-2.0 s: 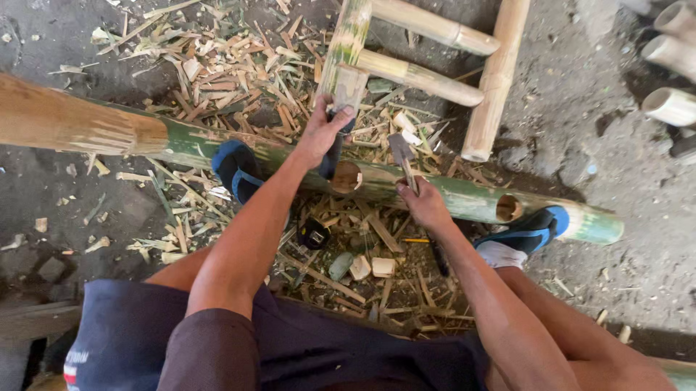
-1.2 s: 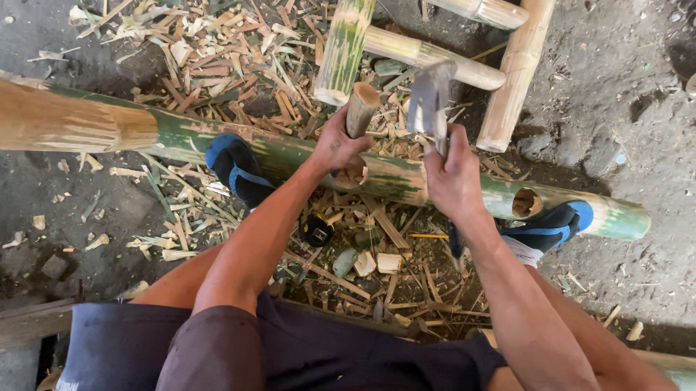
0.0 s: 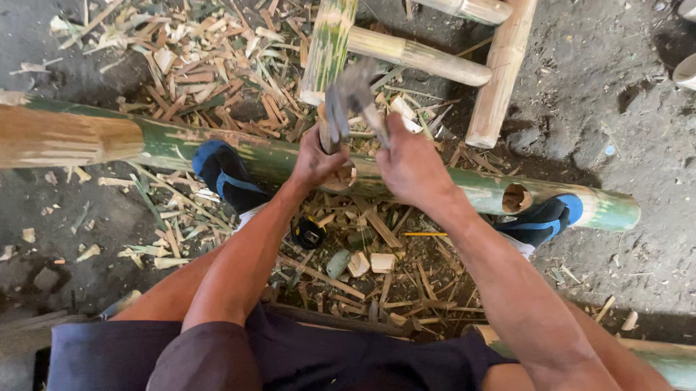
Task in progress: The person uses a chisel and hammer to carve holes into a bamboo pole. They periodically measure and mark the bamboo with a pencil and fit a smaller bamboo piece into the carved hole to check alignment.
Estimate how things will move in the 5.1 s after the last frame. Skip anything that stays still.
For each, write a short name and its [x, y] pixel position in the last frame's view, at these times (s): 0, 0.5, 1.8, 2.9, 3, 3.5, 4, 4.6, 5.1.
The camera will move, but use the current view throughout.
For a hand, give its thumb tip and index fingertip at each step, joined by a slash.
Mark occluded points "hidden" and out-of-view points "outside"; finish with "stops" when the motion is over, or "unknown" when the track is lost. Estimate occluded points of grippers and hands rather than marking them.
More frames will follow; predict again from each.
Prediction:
claw hammer: [368, 111] [368, 100] [344, 132] [335, 144] [333, 132] [326, 120] [340, 127] [317, 140] [321, 131]
wooden-handled chisel: [329, 141] [327, 158] [327, 164] [306, 155] [306, 153] [313, 160] [306, 155] [310, 166] [318, 169]
left hand: [345, 152]/[339, 132] [344, 169]/[337, 149] [346, 168]/[334, 151] [329, 150]/[319, 146] [329, 150]/[319, 147] [330, 155]/[323, 152] [328, 157]/[319, 155] [330, 163]/[316, 155] [338, 165]/[330, 164]
right hand: [391, 153]/[389, 141] [387, 147]/[392, 128] [374, 164]/[376, 156] [362, 177]/[367, 158] [362, 173]/[368, 155] [356, 159]/[357, 143] [362, 171]/[368, 146] [346, 177]/[351, 153] [356, 167]/[361, 157]

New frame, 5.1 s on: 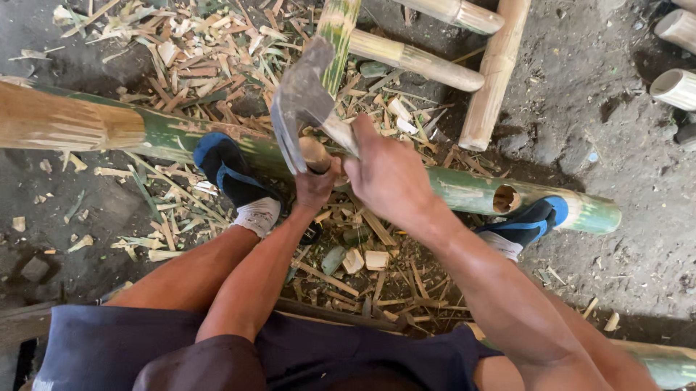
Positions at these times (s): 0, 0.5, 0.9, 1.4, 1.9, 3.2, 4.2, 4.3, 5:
claw hammer: [326, 122] [392, 141] [427, 141] [374, 129] [403, 111] [419, 146] [407, 137] [385, 151] [390, 150]
wooden-handled chisel: [319, 163] [332, 128] [348, 127] [349, 151] [350, 153] [351, 149] [350, 152] [349, 163] [352, 164]
left hand: [338, 159]/[330, 158] [346, 123]/[333, 108] [366, 125]/[356, 114] [364, 152]/[360, 146] [367, 157]/[364, 149] [373, 155]/[368, 147] [372, 161]/[370, 144] [374, 166]/[374, 147] [380, 168]/[380, 150]
right hand: [360, 158]/[364, 148] [408, 179]/[411, 168] [433, 173]/[437, 165] [399, 166]/[406, 149] [426, 158]/[429, 148] [430, 184]/[439, 170] [422, 176]/[430, 163] [415, 181]/[416, 176] [414, 186]/[421, 177]

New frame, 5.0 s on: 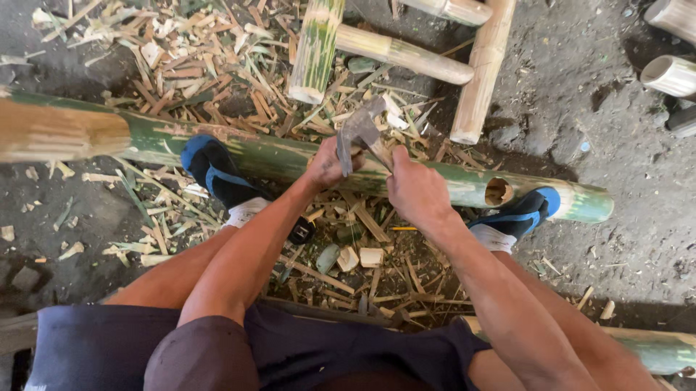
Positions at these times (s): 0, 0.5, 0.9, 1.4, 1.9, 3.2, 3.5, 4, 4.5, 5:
claw hammer: [373, 143] [378, 145] [377, 156] [404, 151] [384, 160] [346, 164] [380, 141] [351, 151] [386, 190] [391, 240]
wooden-handled chisel: [338, 161] [338, 163] [332, 157] [346, 156] [344, 166] [319, 177] [296, 151] [301, 158] [309, 140] [331, 200]
left hand: [366, 163]/[365, 145] [365, 170]/[362, 156] [355, 159]/[355, 143] [369, 166]/[374, 147] [368, 174]/[364, 163] [341, 181]/[344, 164] [315, 142]/[307, 136] [322, 152]/[317, 146] [317, 119]/[292, 106] [322, 221]/[352, 220]
right hand: [399, 179]/[406, 170] [401, 178]/[404, 169] [392, 190]/[398, 180] [413, 187]/[422, 176] [400, 195]/[405, 185] [378, 195]/[381, 184] [395, 174]/[401, 163] [375, 181]/[380, 175] [398, 204]/[394, 195] [390, 243]/[396, 236]

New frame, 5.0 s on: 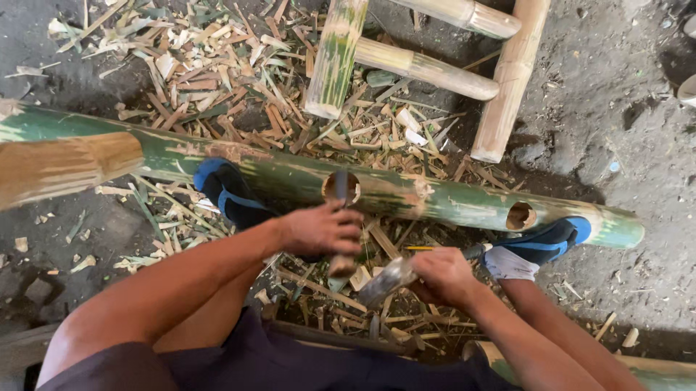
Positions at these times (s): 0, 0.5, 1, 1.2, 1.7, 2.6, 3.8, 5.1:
claw hammer: [405, 274] [382, 270] [356, 269] [347, 266] [358, 256] [348, 248] [343, 256] [338, 273]
wooden-handled chisel: [343, 226] [333, 223] [323, 214] [321, 206] [326, 208] [321, 205] [317, 210] [315, 210]
left hand: [332, 247]/[363, 249] [324, 252]/[351, 245] [317, 246]/[341, 231] [318, 246]/[340, 228] [325, 242]/[343, 226] [326, 237]/[340, 214] [309, 231]/[328, 216] [309, 233]/[330, 212]
right hand: [403, 277]/[409, 271] [385, 290]/[397, 271] [357, 281]/[385, 276] [350, 288]/[375, 270] [357, 272]/[382, 258] [349, 270]/[374, 264] [343, 274]/[369, 269] [335, 284]/[364, 272]

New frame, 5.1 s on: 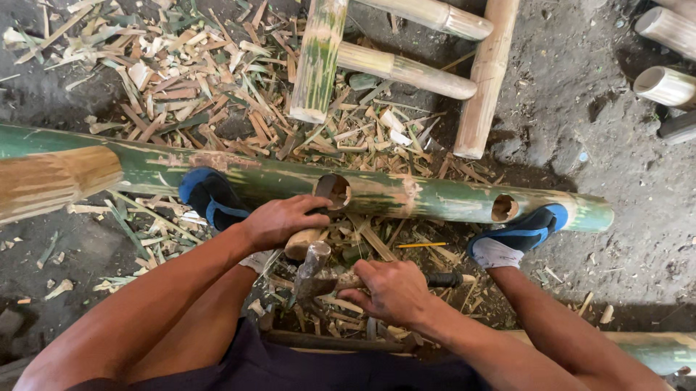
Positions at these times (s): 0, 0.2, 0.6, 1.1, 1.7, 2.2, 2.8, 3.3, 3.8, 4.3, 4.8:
claw hammer: [341, 282] [341, 284] [336, 268] [359, 278] [374, 309] [373, 316] [358, 307] [367, 300] [373, 304] [375, 282] [391, 297]
wooden-handled chisel: [311, 219] [311, 219] [314, 216] [331, 160] [340, 246] [349, 243] [352, 235] [353, 236] [351, 234] stops
left hand: [305, 243]/[326, 221] [308, 236]/[324, 222] [308, 229]/[328, 219] [351, 177]/[333, 154] [333, 256]/[350, 259] [340, 250]/[362, 252] [345, 248]/[367, 249] [348, 248]/[363, 239] [342, 245]/[362, 240] [350, 237]/[373, 229] [349, 238]/[370, 231]
right hand: [339, 294]/[367, 279] [339, 299]/[366, 281] [334, 281]/[359, 269] [360, 295]/[379, 284] [375, 324]/[400, 307] [370, 329]/[400, 310] [362, 321]/[383, 301] [366, 313]/[392, 297] [373, 316]/[398, 300] [372, 299]/[395, 284] [386, 314]/[396, 294]

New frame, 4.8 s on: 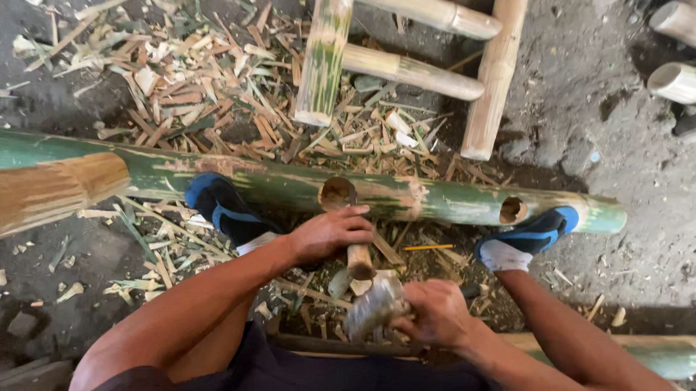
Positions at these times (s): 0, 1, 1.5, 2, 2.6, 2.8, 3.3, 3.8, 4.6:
claw hammer: [391, 304] [383, 264] [401, 268] [394, 274] [396, 262] [393, 249] [395, 258] [407, 266] [411, 265]
wooden-handled chisel: [356, 236] [358, 222] [364, 240] [369, 217] [367, 219] [366, 211] [360, 217] [372, 223] [375, 219]
left hand: [350, 243]/[370, 236] [355, 244]/[373, 230] [360, 246]/[381, 238] [370, 238]/[391, 227] [371, 225]/[388, 223] [371, 233]/[386, 222] [363, 230]/[375, 217] [376, 231]/[396, 223] [383, 226]/[401, 224]
right hand: [386, 322]/[397, 301] [385, 288]/[406, 282] [403, 282]/[411, 263] [394, 292]/[407, 278] [402, 278]/[413, 262] [398, 272]/[409, 254] [394, 269]/[399, 260] [408, 277]/[415, 269] [408, 277]/[411, 268]

